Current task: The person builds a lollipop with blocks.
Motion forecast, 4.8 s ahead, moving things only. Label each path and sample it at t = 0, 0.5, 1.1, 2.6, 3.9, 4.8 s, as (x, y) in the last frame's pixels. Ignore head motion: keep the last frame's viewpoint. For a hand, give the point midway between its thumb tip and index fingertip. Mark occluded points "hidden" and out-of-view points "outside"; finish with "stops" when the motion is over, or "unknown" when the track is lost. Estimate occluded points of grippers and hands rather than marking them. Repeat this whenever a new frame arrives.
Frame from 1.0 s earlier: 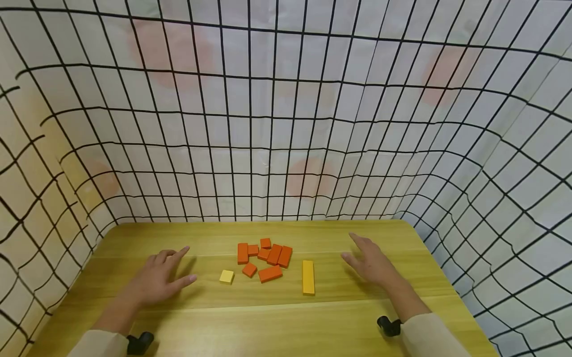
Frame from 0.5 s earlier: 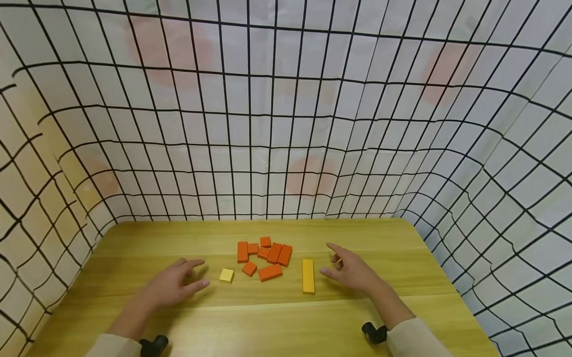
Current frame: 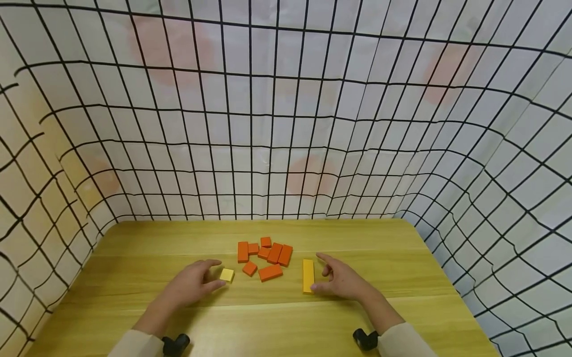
small yellow square block: (227, 275) (227, 276) (227, 277) (260, 295) (265, 293) (266, 294)
long yellow block: (308, 276) (309, 276) (307, 276) hidden (305, 278) (289, 306)
left hand: (229, 271) (227, 275) (229, 277) (264, 294) stops

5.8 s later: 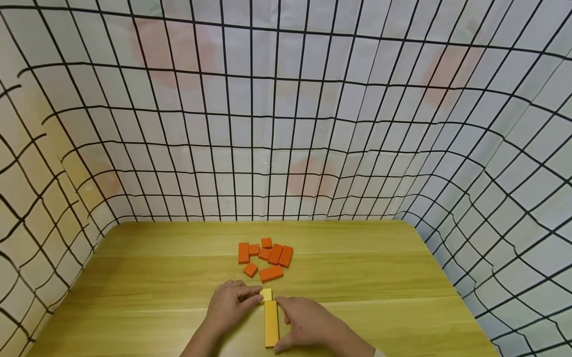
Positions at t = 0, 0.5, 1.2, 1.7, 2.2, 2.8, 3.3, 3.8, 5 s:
orange rectangular block: (271, 273) (271, 273) (271, 273) (271, 273) (271, 273) (271, 273) (272, 273) (272, 277) (269, 290)
left hand: (266, 292) (266, 292) (267, 292) (272, 300) (272, 300) (272, 307) stops
right hand: (278, 322) (277, 327) (274, 323) (274, 320) (280, 294) (281, 271) (283, 274) (283, 278) (280, 290)

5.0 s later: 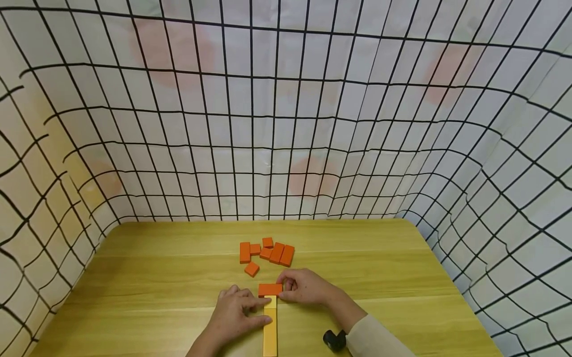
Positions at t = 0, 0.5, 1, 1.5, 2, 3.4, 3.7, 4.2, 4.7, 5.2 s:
right hand: (281, 290) (281, 290) (281, 290) (281, 290) (281, 290) (258, 268) (257, 269) (259, 270) (267, 272) (269, 272)

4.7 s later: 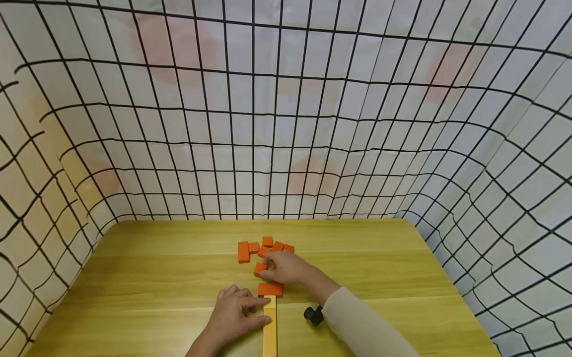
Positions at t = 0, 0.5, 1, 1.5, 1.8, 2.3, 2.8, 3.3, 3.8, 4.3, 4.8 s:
right hand: (266, 272) (269, 271) (269, 274) (271, 275) (270, 275) (271, 275) (271, 275) (271, 271) (273, 262) (271, 252) (270, 254)

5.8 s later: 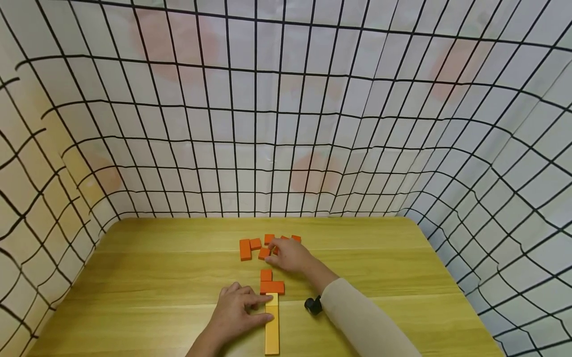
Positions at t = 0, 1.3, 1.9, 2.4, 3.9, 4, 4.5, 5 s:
small orange square block: (265, 254) (280, 265) (278, 271) stops
right hand: (271, 254) (285, 267) (284, 270) (283, 273) (283, 273) (283, 273) (286, 267) (298, 241)

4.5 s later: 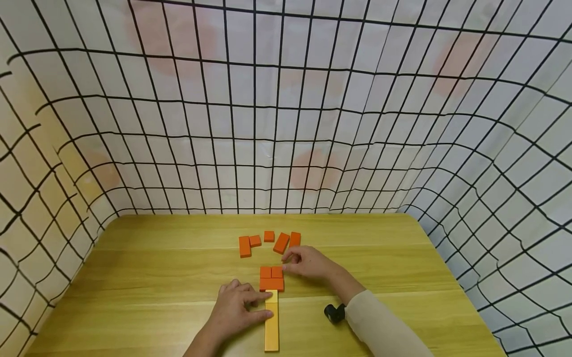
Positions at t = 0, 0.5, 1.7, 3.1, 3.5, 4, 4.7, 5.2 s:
orange rectangular block: (295, 240) (295, 241) (295, 243) (289, 265) stops
right hand: (286, 264) (298, 238) (298, 243) (293, 267) stops

